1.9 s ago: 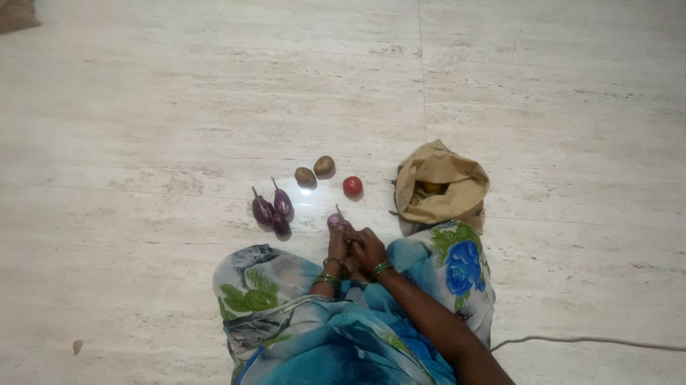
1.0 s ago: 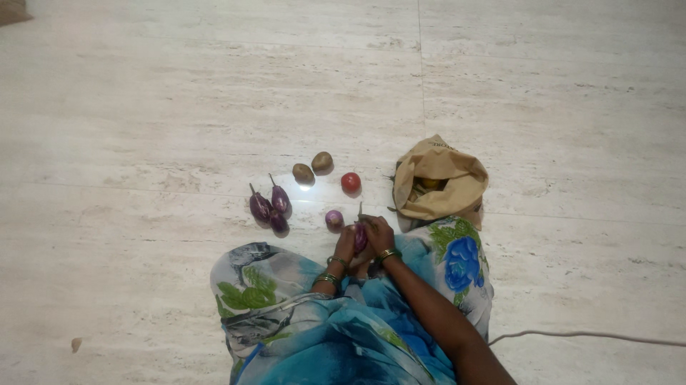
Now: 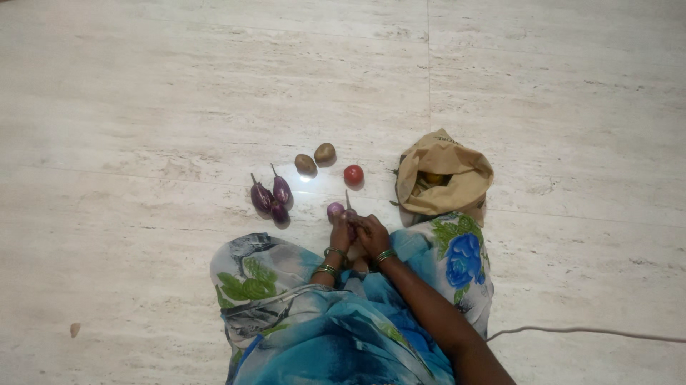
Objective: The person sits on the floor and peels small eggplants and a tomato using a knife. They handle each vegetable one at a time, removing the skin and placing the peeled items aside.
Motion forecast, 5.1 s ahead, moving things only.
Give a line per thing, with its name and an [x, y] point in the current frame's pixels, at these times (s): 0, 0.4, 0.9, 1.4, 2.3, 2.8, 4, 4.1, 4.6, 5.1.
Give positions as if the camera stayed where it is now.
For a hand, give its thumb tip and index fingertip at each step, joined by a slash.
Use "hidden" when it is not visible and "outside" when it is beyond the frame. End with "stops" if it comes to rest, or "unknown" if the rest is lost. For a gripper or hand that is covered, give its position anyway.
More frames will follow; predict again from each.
small purple eggplant with stem: [350, 225] [338, 217] [357, 228] [363, 226] [339, 215] [348, 217] [346, 219] [339, 219] [342, 217] [358, 228]
small dark scraper: [353, 218] [344, 230] [359, 215] [368, 208] [342, 230] [353, 223] [347, 228] [340, 233] [346, 229] [361, 215]
left hand: [343, 213]/[347, 211] [326, 208]/[336, 209] [350, 211]/[355, 208] [357, 216]/[362, 215] [325, 208]/[335, 207] [335, 208]/[345, 205] [331, 208]/[343, 209] [327, 209]/[338, 210] [328, 208]/[340, 206] [347, 210]/[357, 210]
right hand: [360, 228]/[354, 217] [352, 238]/[343, 226] [367, 225]/[358, 213] [371, 213]/[368, 205] [350, 237]/[341, 226] [363, 230]/[354, 216] [357, 234]/[347, 220] [352, 240]/[341, 226] [357, 236]/[347, 220] [369, 222]/[361, 210]

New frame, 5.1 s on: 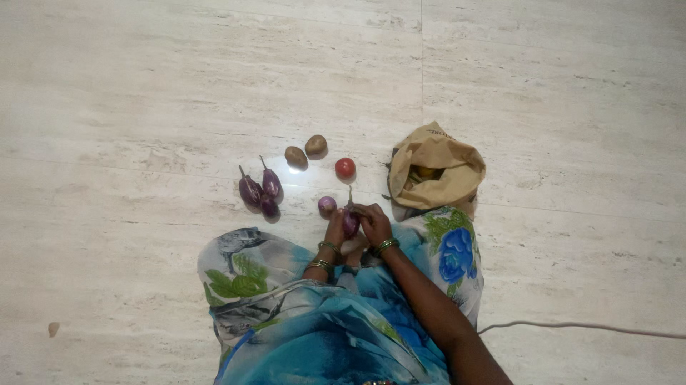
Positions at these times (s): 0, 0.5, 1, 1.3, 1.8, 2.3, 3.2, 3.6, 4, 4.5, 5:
small purple eggplant with stem: [350, 221] [354, 224] [348, 223] [341, 217] [357, 224] [348, 222] [350, 222] [352, 224] [328, 208] [344, 217] [357, 223]
small dark scraper: [354, 209] [360, 204] [352, 212] [348, 214] [363, 202] [351, 209] [355, 208] [355, 209] [332, 224] [352, 211] [368, 201]
left hand: [340, 204]/[350, 204] [345, 211]/[353, 214] [340, 205]/[346, 205] [329, 203]/[341, 201] [349, 209]/[356, 210] [340, 206]/[347, 206] [343, 204]/[347, 203] [344, 207]/[350, 209] [313, 204]/[324, 202] [332, 203]/[343, 202] [352, 208]/[353, 207]
right hand: [362, 216]/[354, 204] [364, 212]/[360, 202] [360, 222]/[351, 208] [354, 222]/[348, 210] [366, 209]/[364, 200] [360, 221]/[351, 208] [362, 216]/[353, 204] [361, 218]/[352, 206] [344, 233]/[334, 219] [358, 220]/[349, 207] [369, 208]/[368, 201]

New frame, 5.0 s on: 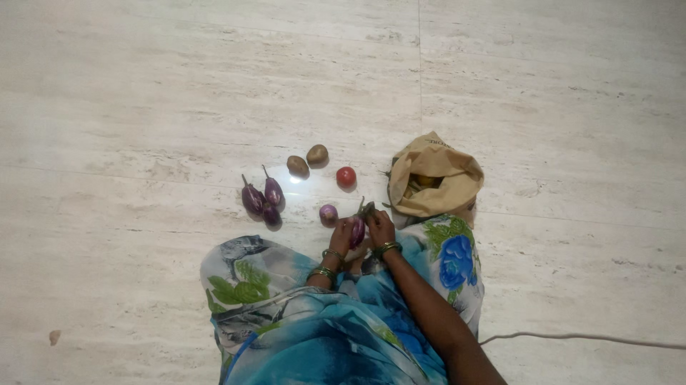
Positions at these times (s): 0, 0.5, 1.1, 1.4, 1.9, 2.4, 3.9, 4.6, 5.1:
small purple eggplant with stem: [357, 231] [347, 229] [343, 227] [342, 224] [359, 231] [353, 230] [336, 224] [331, 220] [337, 221]
small dark scraper: [368, 210] [351, 218] [347, 216] [349, 220] [365, 207] [359, 214] [344, 230] stops
left hand: [352, 216]/[352, 215] [343, 212]/[343, 216] [336, 211]/[339, 215] [328, 211]/[340, 209] [359, 216]/[356, 217] [350, 218]/[348, 222] [326, 210]/[340, 212] [327, 207]/[329, 213] [332, 210]/[334, 213]
right hand: [369, 216]/[368, 209] [358, 228]/[352, 214] [354, 227]/[347, 213] [355, 228]/[348, 216] [367, 216]/[365, 204] [361, 221]/[359, 210] [352, 237]/[347, 223] [349, 239]/[345, 227] [351, 235]/[345, 222]

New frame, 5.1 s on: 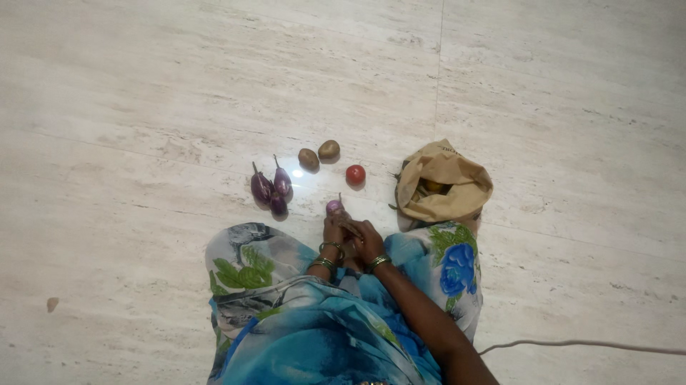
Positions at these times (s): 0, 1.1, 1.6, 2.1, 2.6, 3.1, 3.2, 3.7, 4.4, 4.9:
small purple eggplant with stem: [342, 219] [359, 232] [338, 222] [352, 229] [345, 218] [353, 217] [344, 216] [362, 223] [353, 219] [375, 226]
small dark scraper: [347, 226] [365, 215] [345, 228] [362, 217] [354, 228] [365, 224] [353, 229] [374, 219] [365, 228] [385, 211]
left hand: [337, 208]/[339, 211] [361, 217]/[354, 217] [354, 223]/[350, 224] [357, 217]/[351, 218] [341, 209]/[337, 208] [350, 212]/[350, 210] [340, 211]/[336, 210] [359, 216]/[357, 213] [347, 214]/[346, 210] [372, 221]/[370, 218]
right hand: [355, 234]/[351, 221] [364, 220]/[363, 209] [353, 239]/[347, 225] [362, 220]/[362, 212] [362, 238]/[356, 224] [368, 229]/[364, 216] [362, 237]/[357, 223] [374, 223]/[374, 214] [365, 231]/[366, 226] [386, 218]/[388, 211]

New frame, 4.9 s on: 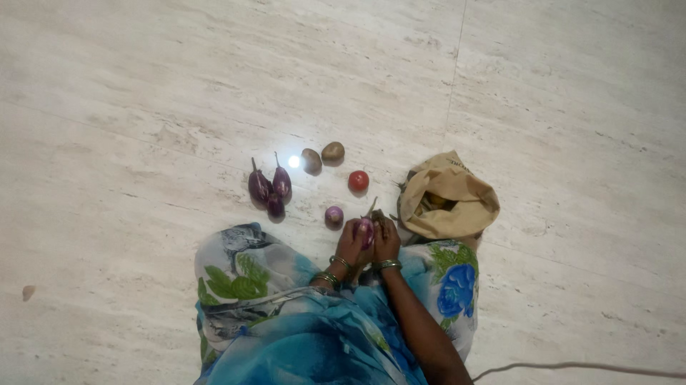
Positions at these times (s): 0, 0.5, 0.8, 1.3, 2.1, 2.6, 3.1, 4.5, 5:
small purple eggplant with stem: [366, 232] [364, 235] [347, 226] [365, 236] [349, 228] [368, 236] [357, 228] [363, 229] [340, 213]
small dark scraper: [377, 217] [372, 222] [356, 233] [378, 219] [362, 229] [382, 219] [366, 223] [376, 211] [354, 222]
left hand: [363, 227]/[361, 223] [363, 230]/[360, 225] [342, 221]/[343, 219] [364, 230]/[361, 224] [345, 219]/[346, 217] [366, 232]/[364, 226] [355, 221]/[352, 218] [362, 221]/[360, 216] [336, 203]/[337, 202]
right hand: [377, 225]/[381, 218] [374, 227]/[376, 221] [356, 238]/[356, 227] [374, 225]/[377, 216] [361, 234]/[362, 222] [379, 222]/[380, 214] [366, 229]/[367, 219] [373, 211]/[376, 204] [352, 224]/[352, 217]

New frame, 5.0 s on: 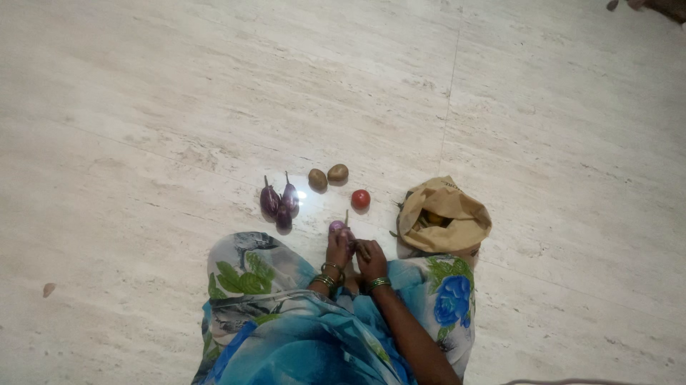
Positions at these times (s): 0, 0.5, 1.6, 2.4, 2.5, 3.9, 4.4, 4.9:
small purple eggplant with stem: [347, 241] [334, 238] [357, 248] [348, 244] [337, 236] [335, 239] [325, 239] [358, 251]
small dark scraper: [360, 248] [343, 253] [367, 241] [357, 243] [345, 253] [342, 254] [335, 241] [366, 236]
left hand: [344, 230]/[344, 230] [329, 227]/[331, 232] [358, 236]/[356, 235] [344, 229]/[347, 229] [330, 226]/[334, 229] [327, 229]/[329, 231] [320, 225]/[322, 225] [360, 236]/[355, 234]
right hand: [359, 250]/[359, 243] [347, 259]/[344, 245] [365, 243]/[366, 237] [357, 248]/[357, 240] [346, 259]/[346, 248] [340, 261]/[340, 250] [338, 247]/[338, 238] [367, 241]/[369, 236]

